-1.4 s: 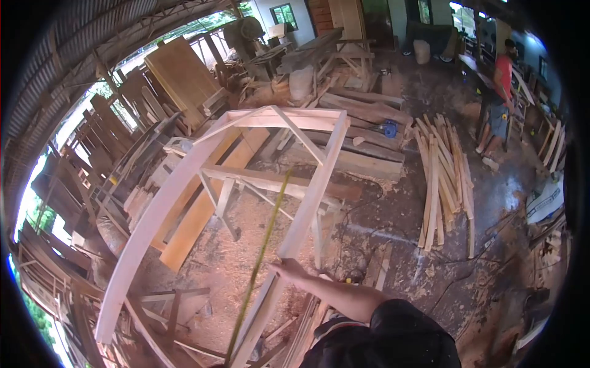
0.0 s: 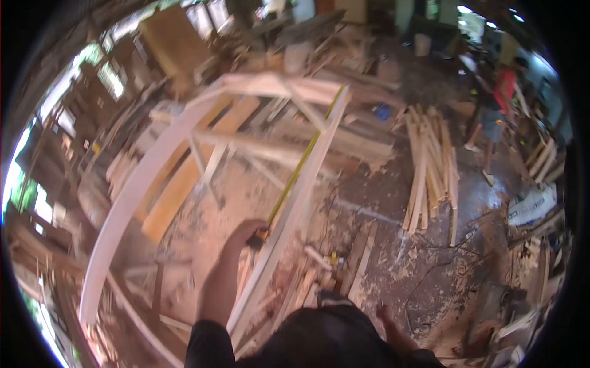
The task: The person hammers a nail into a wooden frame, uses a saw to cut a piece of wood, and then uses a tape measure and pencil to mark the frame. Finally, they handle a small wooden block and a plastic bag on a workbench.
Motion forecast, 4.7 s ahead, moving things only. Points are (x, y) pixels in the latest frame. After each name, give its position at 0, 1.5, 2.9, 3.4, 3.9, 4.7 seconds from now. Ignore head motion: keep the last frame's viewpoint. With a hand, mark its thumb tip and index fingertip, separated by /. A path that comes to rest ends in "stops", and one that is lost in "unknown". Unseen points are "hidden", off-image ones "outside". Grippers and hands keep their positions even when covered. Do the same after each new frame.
tape measure with yellow blade: (259, 237) (236, 317) (237, 317) (223, 347) outside outside
yellow pencil: hidden (262, 238) (261, 238) (269, 239) (238, 339) outside
left hand: (266, 224)/(269, 227) (232, 296)/(230, 298) (232, 296)/(231, 298) (219, 338)/(216, 334) outside outside
right hand: (377, 305)/(378, 307) (256, 250)/(258, 248) (256, 250)/(258, 249) (261, 243)/(260, 244) (227, 339)/(225, 332) outside

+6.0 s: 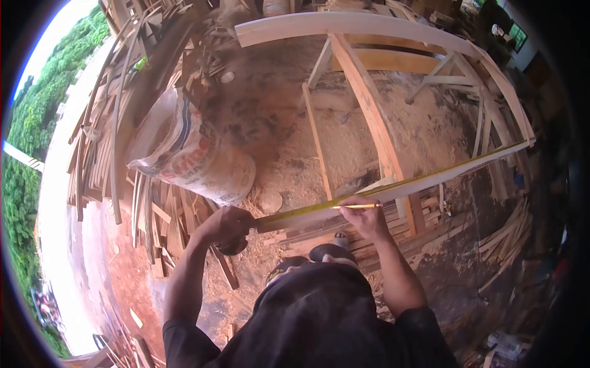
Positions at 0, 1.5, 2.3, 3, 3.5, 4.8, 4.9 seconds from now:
tape measure with yellow blade: (232, 244) (231, 242) (245, 196) (301, 186) (290, 171) (231, 113) (230, 108)
yellow pencil: (357, 206) (358, 206) (372, 291) (388, 273) (331, 272) hidden hidden
left hand: (250, 227)/(252, 225) (252, 223)/(252, 226) (264, 199)/(269, 194) (318, 184)/(323, 180) (309, 169)/(308, 170) (241, 108)/(242, 114) (241, 99)/(243, 105)
right hand: (342, 208)/(341, 206) (344, 206)/(344, 205) (375, 282)/(363, 288) (388, 263)/(379, 271) (328, 264)/(313, 270) (268, 95)/(273, 99) (268, 76)/(273, 78)

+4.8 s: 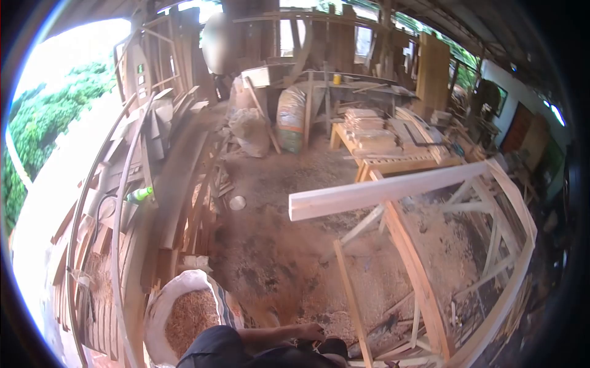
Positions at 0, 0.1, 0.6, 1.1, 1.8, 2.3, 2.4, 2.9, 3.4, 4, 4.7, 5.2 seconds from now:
tape measure with yellow blade: (307, 343) (301, 332) (269, 256) (262, 164) (280, 137) (339, 138) (346, 136) (385, 136) (426, 156) (463, 177) (476, 181) (482, 176)
left hand: (323, 342)/(320, 343) (318, 326)/(316, 327) (275, 242)/(276, 247) (265, 152)/(270, 157) (266, 105)/(270, 107) (312, 128)/(314, 135) (320, 127)/(320, 131) (377, 123)/(378, 128) (396, 154)/(396, 159) (445, 159)/(446, 161) (474, 170)/(474, 172) (477, 169)/(477, 171)
right hand: (388, 367)/(386, 363) (384, 342)/(384, 336) (332, 198)/(331, 198) (279, 145)/(282, 145) (274, 137)/(284, 135) (334, 139)/(337, 139) (341, 135)/(345, 137) (381, 132)/(384, 138) (422, 154)/(425, 157) (462, 174)/(461, 178) (475, 177)/(477, 183) (481, 172)/(482, 179)

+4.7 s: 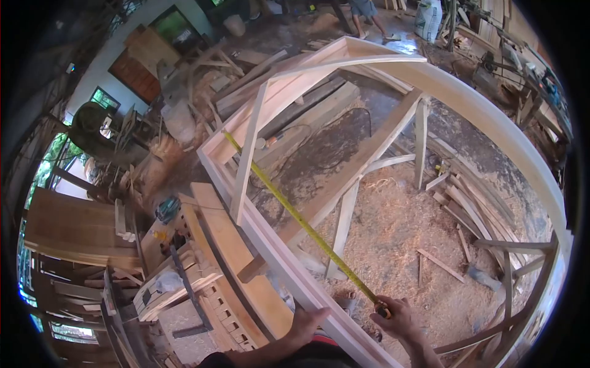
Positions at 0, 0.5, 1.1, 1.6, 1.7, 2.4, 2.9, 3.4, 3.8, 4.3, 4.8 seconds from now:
tape measure with yellow blade: (383, 310) (356, 287) (349, 269) (336, 277) (334, 281) (317, 275) (339, 314) (326, 331) (363, 342) outside outside
left hand: (328, 310)/(319, 294) (318, 298)/(314, 288) (297, 273)/(299, 265) (299, 274)/(294, 268) (298, 272)/(291, 263) (210, 187)/(217, 184) (213, 170)/(217, 164) (216, 177)/(221, 168) (214, 168)/(222, 162) (271, 291)/(269, 275) outside
right hand: (373, 317)/(380, 299) (344, 294)/(353, 276) (340, 272)/(347, 256) (330, 284)/(334, 263) (327, 288)/(331, 267) (310, 280)/(315, 268) (331, 322)/(339, 305) (318, 329)/(333, 320) (356, 341)/(368, 326) outside/(365, 367) outside

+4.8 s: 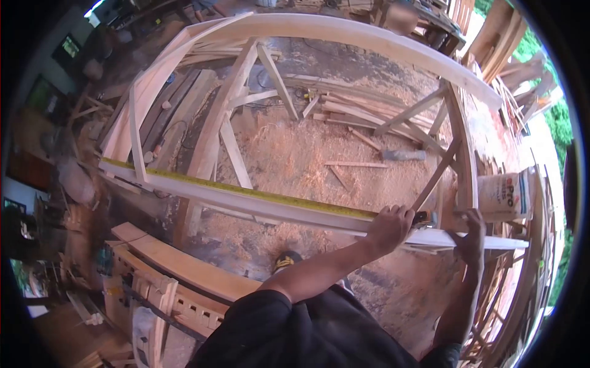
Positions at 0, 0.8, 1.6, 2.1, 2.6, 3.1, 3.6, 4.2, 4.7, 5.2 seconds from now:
tape measure with yellow blade: (419, 218) (464, 235) (463, 233) (464, 234) (487, 234) (523, 235) (532, 241) (535, 238) stops
yellow pencil: hidden (391, 223) (385, 222) (386, 223) (477, 290) (489, 328) (524, 292) (532, 240) stops
left hand: (411, 229)/(407, 215) (455, 239)/(460, 226) (456, 242)/(460, 226) (455, 238)/(459, 226) (480, 239)/(485, 225) (520, 239)/(521, 230) (530, 242)/(531, 234) (533, 242)/(535, 235) stops
right hand: (449, 229)/(457, 214) (375, 222)/(374, 218) (369, 221)/(371, 217) (371, 220)/(371, 217) (470, 286)/(472, 280) (489, 324)/(488, 324) (523, 289)/(523, 288) (529, 239)/(528, 237) stops

